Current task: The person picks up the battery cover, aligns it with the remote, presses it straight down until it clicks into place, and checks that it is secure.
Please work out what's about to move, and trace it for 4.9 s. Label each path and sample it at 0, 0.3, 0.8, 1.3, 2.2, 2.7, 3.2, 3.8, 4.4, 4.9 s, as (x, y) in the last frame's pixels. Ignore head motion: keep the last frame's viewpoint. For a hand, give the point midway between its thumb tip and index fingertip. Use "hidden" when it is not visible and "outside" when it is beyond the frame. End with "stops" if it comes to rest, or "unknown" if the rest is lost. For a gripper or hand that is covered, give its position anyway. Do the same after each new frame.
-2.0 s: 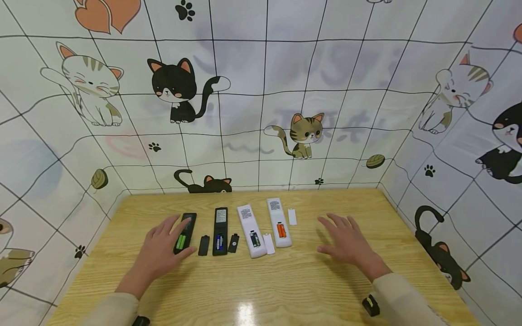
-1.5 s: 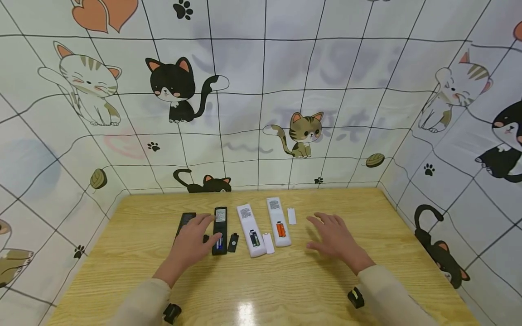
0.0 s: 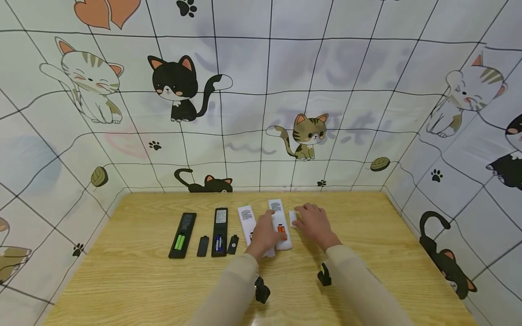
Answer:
white remote with orange batteries: (279, 224) (279, 224) (280, 223) (283, 222) (287, 223) (287, 223) (289, 216) (284, 220) (277, 237) (276, 241)
white battery cover: (293, 218) (293, 218) (293, 217) (298, 219) (307, 220) (309, 220) (311, 217) (310, 223) (304, 241) (302, 246)
left hand: (283, 222) (287, 224) (288, 225) (288, 224) (285, 220) (284, 219) (287, 216) (282, 219) (276, 232) (274, 233)
right hand: (297, 216) (297, 215) (295, 218) (301, 217) (310, 216) (311, 217) (314, 212) (312, 219) (306, 237) (304, 241)

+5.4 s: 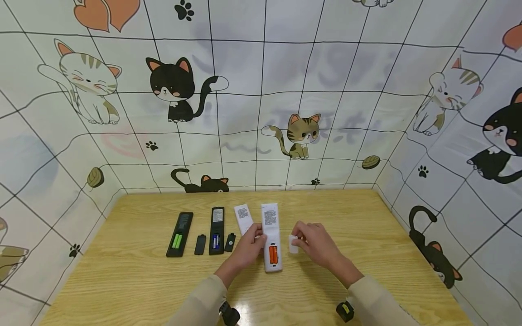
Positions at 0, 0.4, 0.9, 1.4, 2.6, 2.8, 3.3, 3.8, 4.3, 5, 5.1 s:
white battery cover: (293, 244) (291, 246) (278, 252) (276, 254) stops
right hand: (296, 240) (293, 243) (282, 248) (279, 249) (278, 252) (278, 252) (276, 250) (282, 242) (286, 244) (281, 245) (281, 245)

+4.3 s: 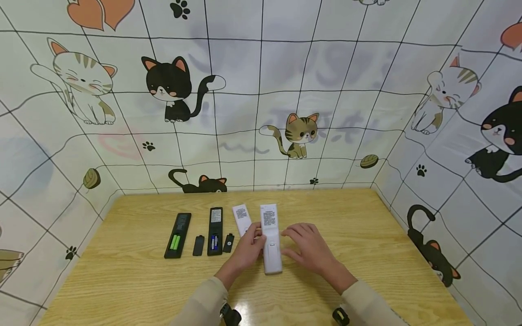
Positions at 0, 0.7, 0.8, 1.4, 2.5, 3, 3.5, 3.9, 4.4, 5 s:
white battery cover: (272, 254) (272, 254) (272, 254) hidden (273, 255) (273, 254) (273, 253) (273, 253) (275, 249) (278, 246)

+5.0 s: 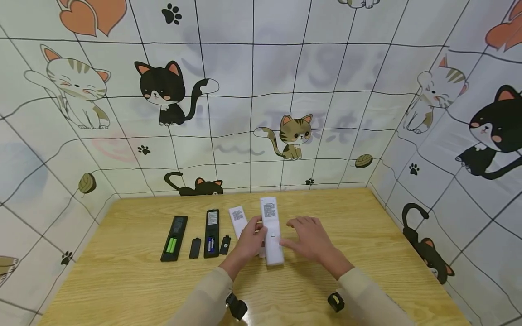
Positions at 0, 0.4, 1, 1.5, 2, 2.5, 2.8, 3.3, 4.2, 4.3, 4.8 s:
white remote with orange batteries: (272, 231) (285, 232) (300, 228) (304, 230) (303, 230) (301, 232) (294, 231) stops
white battery cover: (274, 246) (287, 249) (302, 247) stops
left hand: (269, 221) (283, 224) (296, 224) (300, 227) (300, 233) (299, 237) (292, 227) (273, 220) (237, 220) stops
right hand: (287, 233) (306, 232) (322, 229) (324, 233) (324, 235) (321, 235) (318, 234) (300, 235) (272, 241) (271, 242) (265, 243)

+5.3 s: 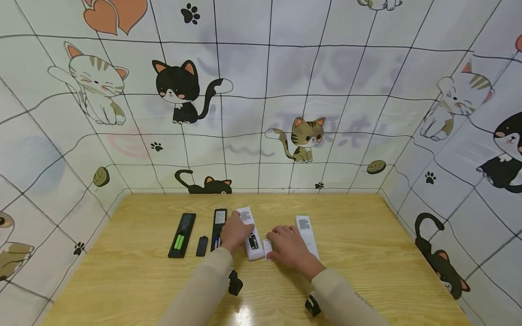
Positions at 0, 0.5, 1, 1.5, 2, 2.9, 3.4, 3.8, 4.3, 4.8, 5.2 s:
white remote with black batteries: (251, 234) (252, 233) (252, 232) (255, 232) (253, 231) (252, 231) (260, 235) stops
white battery cover: (267, 248) (268, 247) (268, 248) (270, 248) (270, 249) (272, 248) (278, 250) (281, 251) (277, 252) (265, 253) (265, 253)
left hand: (248, 221) (249, 223) (249, 223) (254, 227) (251, 223) (251, 219) (260, 222) stops
right hand: (269, 247) (269, 248) (269, 248) (272, 249) (273, 247) (274, 243) (281, 243) (283, 244) (279, 245) (268, 245) (268, 245)

